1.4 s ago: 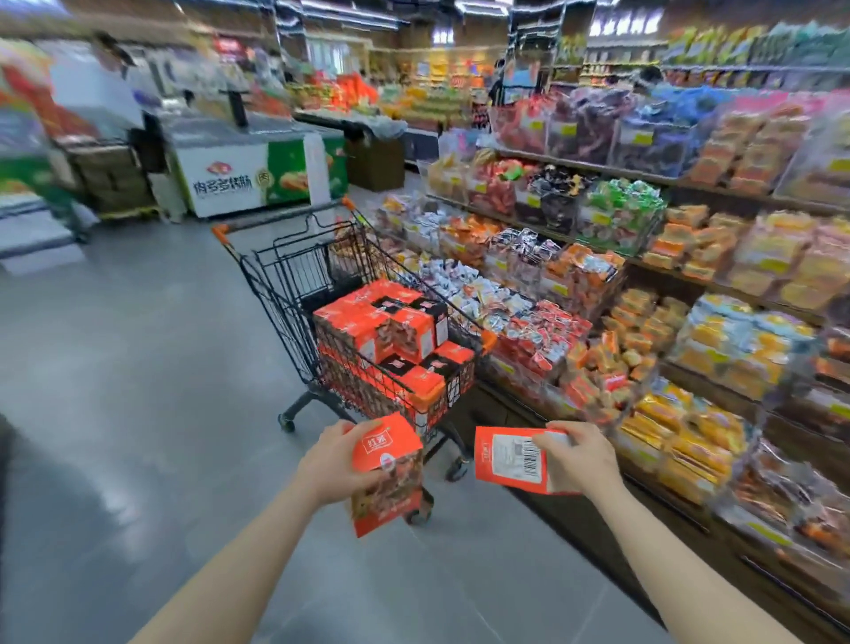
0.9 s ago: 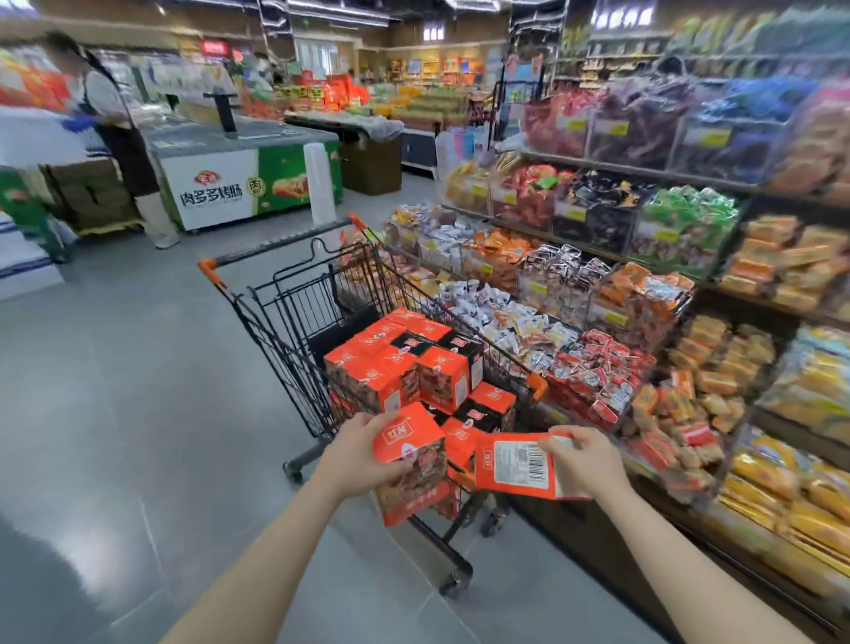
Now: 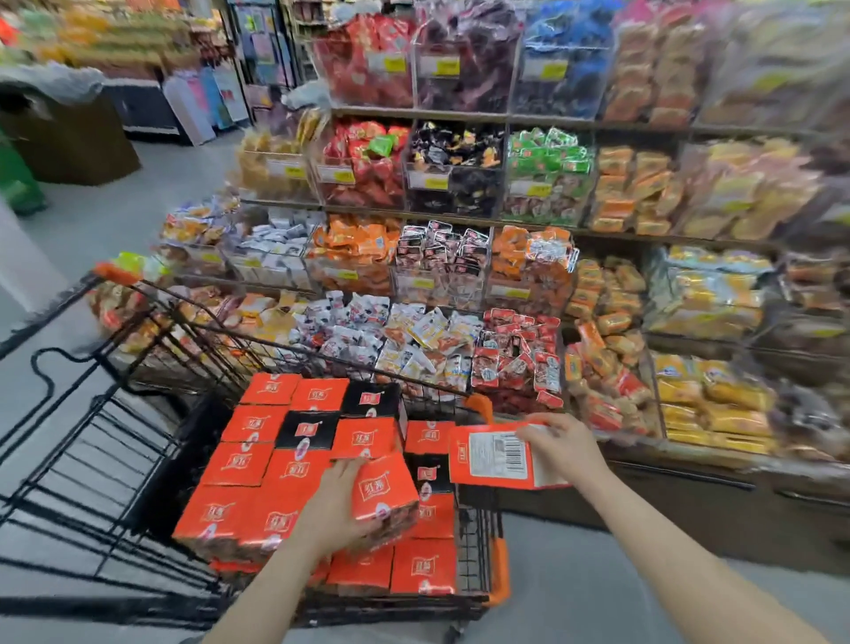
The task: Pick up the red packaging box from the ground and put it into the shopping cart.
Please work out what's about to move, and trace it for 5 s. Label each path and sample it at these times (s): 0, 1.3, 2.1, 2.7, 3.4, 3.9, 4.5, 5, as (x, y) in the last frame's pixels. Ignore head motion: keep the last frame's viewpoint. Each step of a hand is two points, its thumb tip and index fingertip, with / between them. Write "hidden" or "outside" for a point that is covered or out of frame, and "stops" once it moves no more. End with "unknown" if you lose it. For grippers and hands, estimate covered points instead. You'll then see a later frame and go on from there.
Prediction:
red packaging box: (498, 457) (437, 491) (336, 536) (336, 536) hidden hidden hidden hidden
left hand: (387, 516)/(366, 452) (431, 508)/(464, 447) (285, 532)/(298, 480) (322, 476)/(332, 439) outside outside outside outside
right hand: (511, 431)/(519, 427) (482, 494)/(508, 455) (349, 569)/(358, 493) (377, 518)/(394, 464) outside unknown

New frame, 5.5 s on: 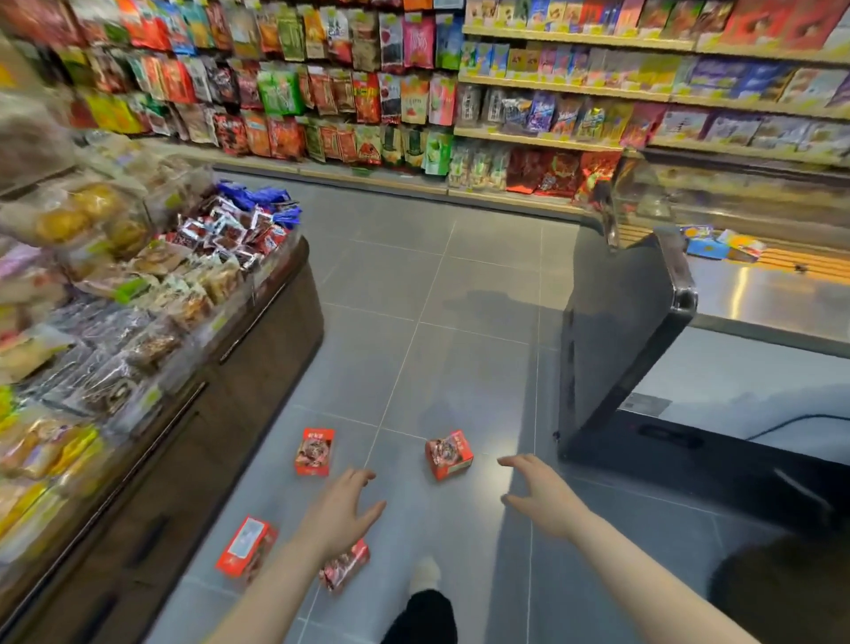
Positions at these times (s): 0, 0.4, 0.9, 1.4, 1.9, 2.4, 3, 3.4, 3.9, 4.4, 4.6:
red packaging box: (449, 454) (449, 454) (449, 454) (443, 449) (402, 425) (328, 539) outside outside outside outside hidden
red packaging box: (344, 566) (344, 566) (344, 566) (344, 566) (344, 566) (344, 566) (333, 570) (323, 578) (211, 597) outside outside
left hand: (383, 500)/(375, 474) (385, 399)/(376, 402) (398, 435)/(392, 439) (409, 465)/(403, 464) (408, 420)/(387, 419) (340, 534)/(295, 548) outside outside outside outside unknown
right hand: (505, 496)/(500, 460) (473, 406)/(470, 383) (448, 447)/(446, 422) (448, 463)/(429, 439) (415, 436)/(392, 404) (379, 483)/(350, 462) (338, 584)/(308, 572) (326, 581)/(305, 576) (205, 613)/(165, 600) outside outside

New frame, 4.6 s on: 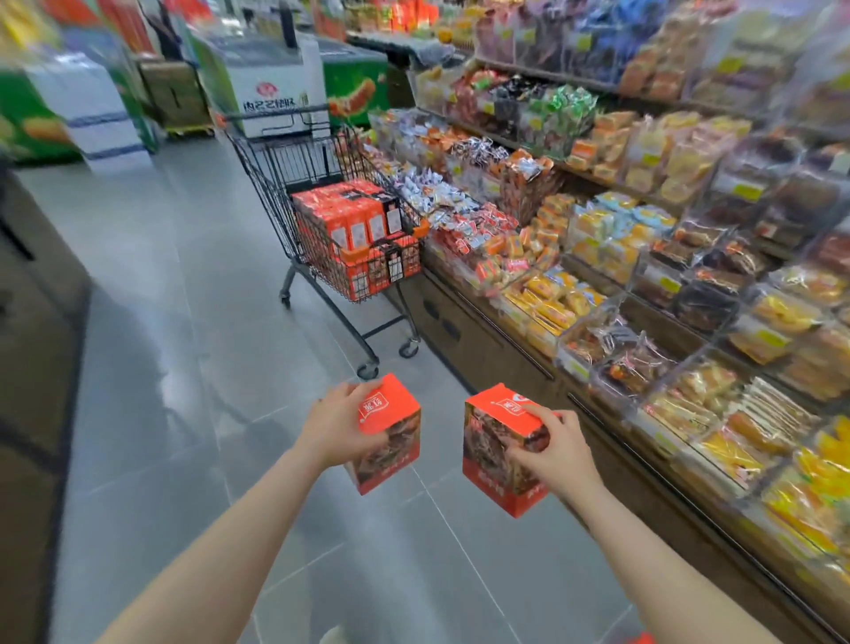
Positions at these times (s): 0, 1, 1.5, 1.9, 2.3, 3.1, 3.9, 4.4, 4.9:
red packaging box: (385, 433) (318, 231) (344, 183) (359, 183) (364, 192) (387, 202) (375, 186) hidden hidden
red packaging box: (505, 447) (393, 239) (398, 201) (397, 179) (398, 196) (402, 204) (398, 198) (398, 198) hidden
left hand: (384, 435)/(382, 380) (320, 238)/(315, 219) (345, 193)/(343, 178) (361, 193)/(358, 180) (366, 201)/(354, 196) (398, 214)/(376, 209) (390, 163)/(389, 157) (442, 168)/(455, 161) (520, 208)/(551, 196)
right hand: (508, 447)/(526, 406) (397, 243)/(404, 222) (402, 206)/(409, 191) (401, 186)/(408, 173) (397, 202)/(403, 193) (410, 216)/(408, 207) (415, 173)/(419, 164) (475, 188)/(491, 178) (528, 263)/(567, 261)

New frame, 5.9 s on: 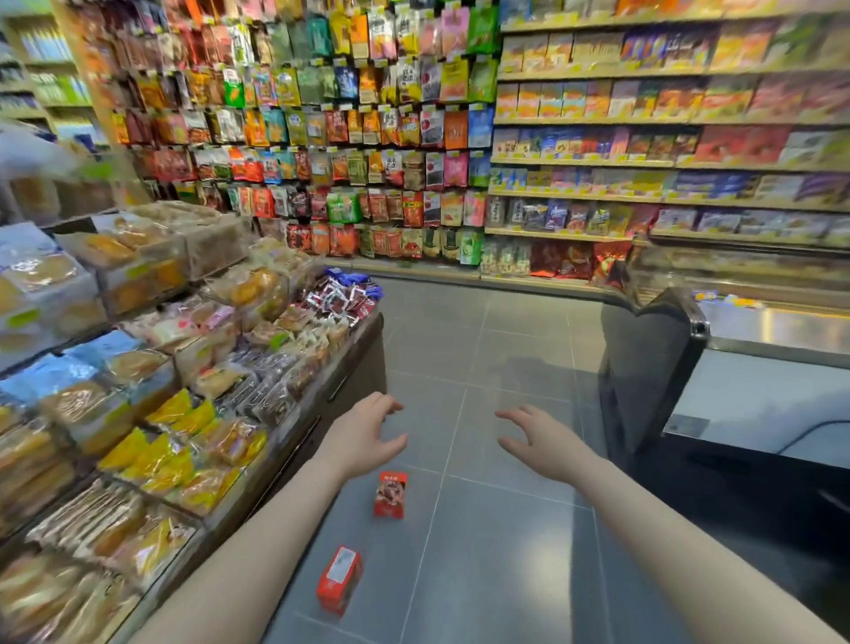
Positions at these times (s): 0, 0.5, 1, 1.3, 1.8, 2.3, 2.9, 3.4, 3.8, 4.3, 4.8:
red packaging box: (390, 494) (390, 494) (390, 494) (390, 494) (390, 494) (390, 500) (393, 442) (385, 439) (359, 498) (335, 632) outside
left hand: (408, 437)/(402, 410) (442, 389)/(434, 378) (419, 393)/(407, 391) (381, 414)/(371, 414) (382, 438)/(374, 446) (386, 504)/(379, 515) (393, 441)/(372, 447) (385, 428)/(361, 443) (366, 494)/(329, 513) (349, 612)/outside outside
right hand: (500, 436)/(498, 410) (506, 394)/(505, 379) (474, 372)/(468, 365) (435, 377)/(429, 372) (410, 411)/(407, 408) (392, 484)/(387, 481) (396, 431)/(399, 431) (390, 429)/(392, 429) (371, 479)/(366, 480) (348, 567)/(329, 568) (342, 600)/(323, 599)

